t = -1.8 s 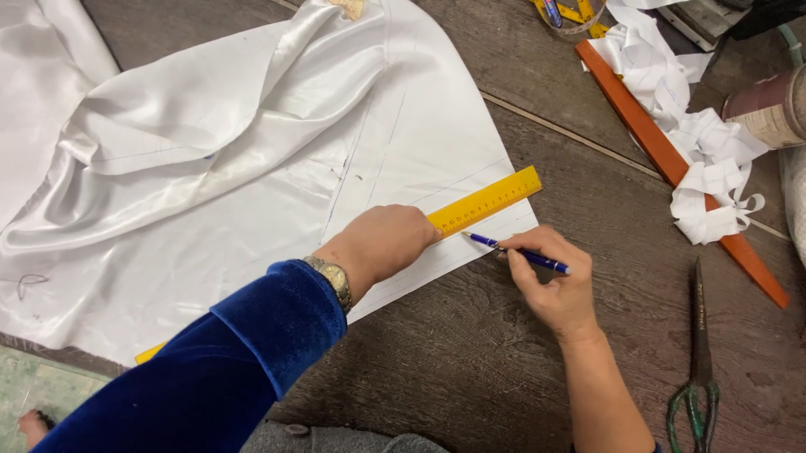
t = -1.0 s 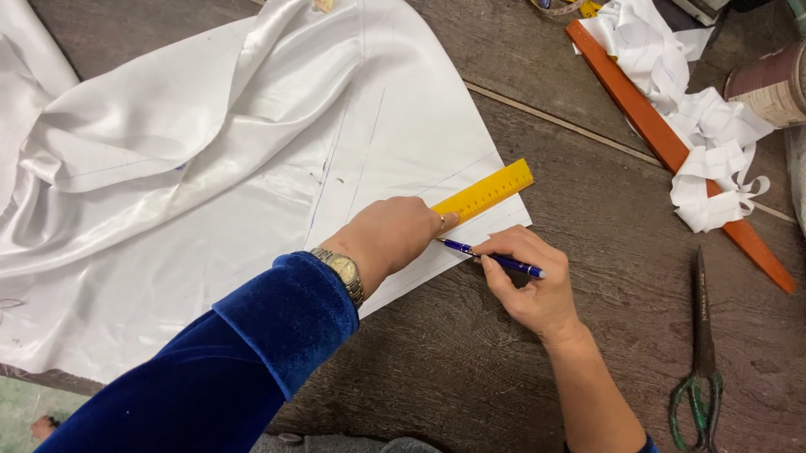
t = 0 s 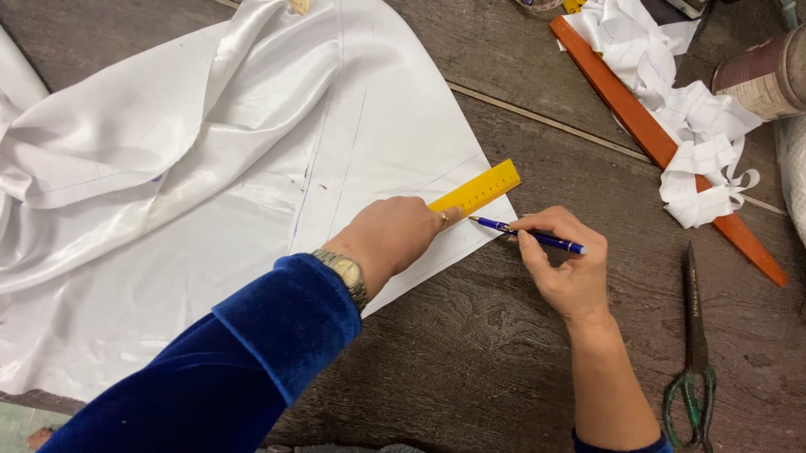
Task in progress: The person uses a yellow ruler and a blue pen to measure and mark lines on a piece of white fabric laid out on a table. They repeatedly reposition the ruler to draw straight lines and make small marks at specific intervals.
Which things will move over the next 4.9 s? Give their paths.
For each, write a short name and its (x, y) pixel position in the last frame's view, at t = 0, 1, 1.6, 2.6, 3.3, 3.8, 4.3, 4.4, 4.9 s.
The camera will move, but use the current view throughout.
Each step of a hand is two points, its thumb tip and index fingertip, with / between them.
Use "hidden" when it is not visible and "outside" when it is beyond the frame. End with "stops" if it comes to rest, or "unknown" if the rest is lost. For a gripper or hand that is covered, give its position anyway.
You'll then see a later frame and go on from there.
yellow ruler: (448, 204) (457, 197) (455, 196) (302, 290) (328, 275) (306, 294) stops
blue pen: (528, 234) (558, 210) (562, 207) (515, 199) (509, 205) stops
left hand: (420, 239)/(424, 229) (437, 233)/(431, 222) (437, 234)/(430, 219) (405, 249)/(421, 237) (74, 425)/(82, 410) (82, 429)/(103, 413) (87, 426)/(105, 407) stops
right hand: (520, 226)/(512, 225) (551, 201)/(542, 202) (556, 196)/(548, 200) (503, 210)/(485, 198) (498, 212)/(484, 205) stops

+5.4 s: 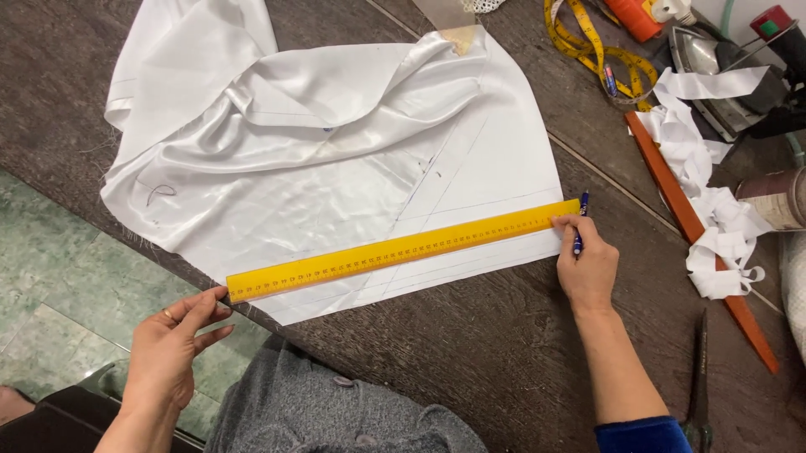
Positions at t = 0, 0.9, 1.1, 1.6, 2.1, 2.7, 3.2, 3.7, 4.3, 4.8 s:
yellow ruler: (405, 248) (399, 250) (399, 250) (398, 249) (399, 249) (399, 237) stops
blue pen: (581, 223) (581, 222) (581, 223) (582, 222) (590, 219) (638, 185) (617, 187) (612, 188) (611, 194) (606, 191)
left hand: (213, 293)/(223, 292) (216, 294)/(214, 298) (217, 293)/(213, 297) (222, 292)/(221, 289) (228, 293)/(221, 289) (213, 284)/(205, 278) (210, 277)/(207, 277) (213, 276)/(209, 280) (218, 273)/(213, 282) (217, 273)/(216, 286)
right hand: (569, 228)/(560, 222) (570, 228)/(561, 223) (571, 227)/(562, 222) (570, 228)/(561, 222) (577, 224)/(566, 219) (615, 195)/(609, 188) (598, 196)/(597, 191) (595, 198)/(593, 193) (591, 204)/(593, 195) (587, 204)/(589, 196)

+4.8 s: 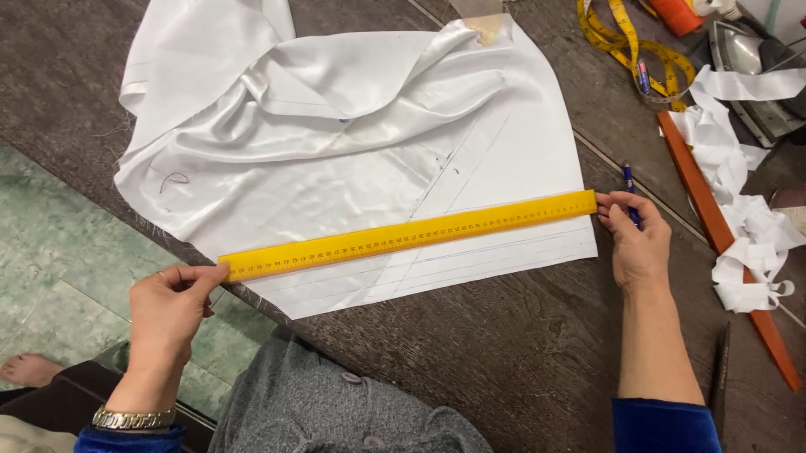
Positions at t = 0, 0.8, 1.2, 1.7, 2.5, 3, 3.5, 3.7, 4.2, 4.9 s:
right hand: (609, 206)/(613, 198) (610, 206)/(613, 200) (611, 205)/(612, 198) (611, 205)/(613, 197) (610, 205)/(610, 198) (608, 202)/(609, 195) (608, 203)/(610, 196) (609, 203)/(609, 197) (607, 203)/(608, 197) (606, 208)/(596, 201)

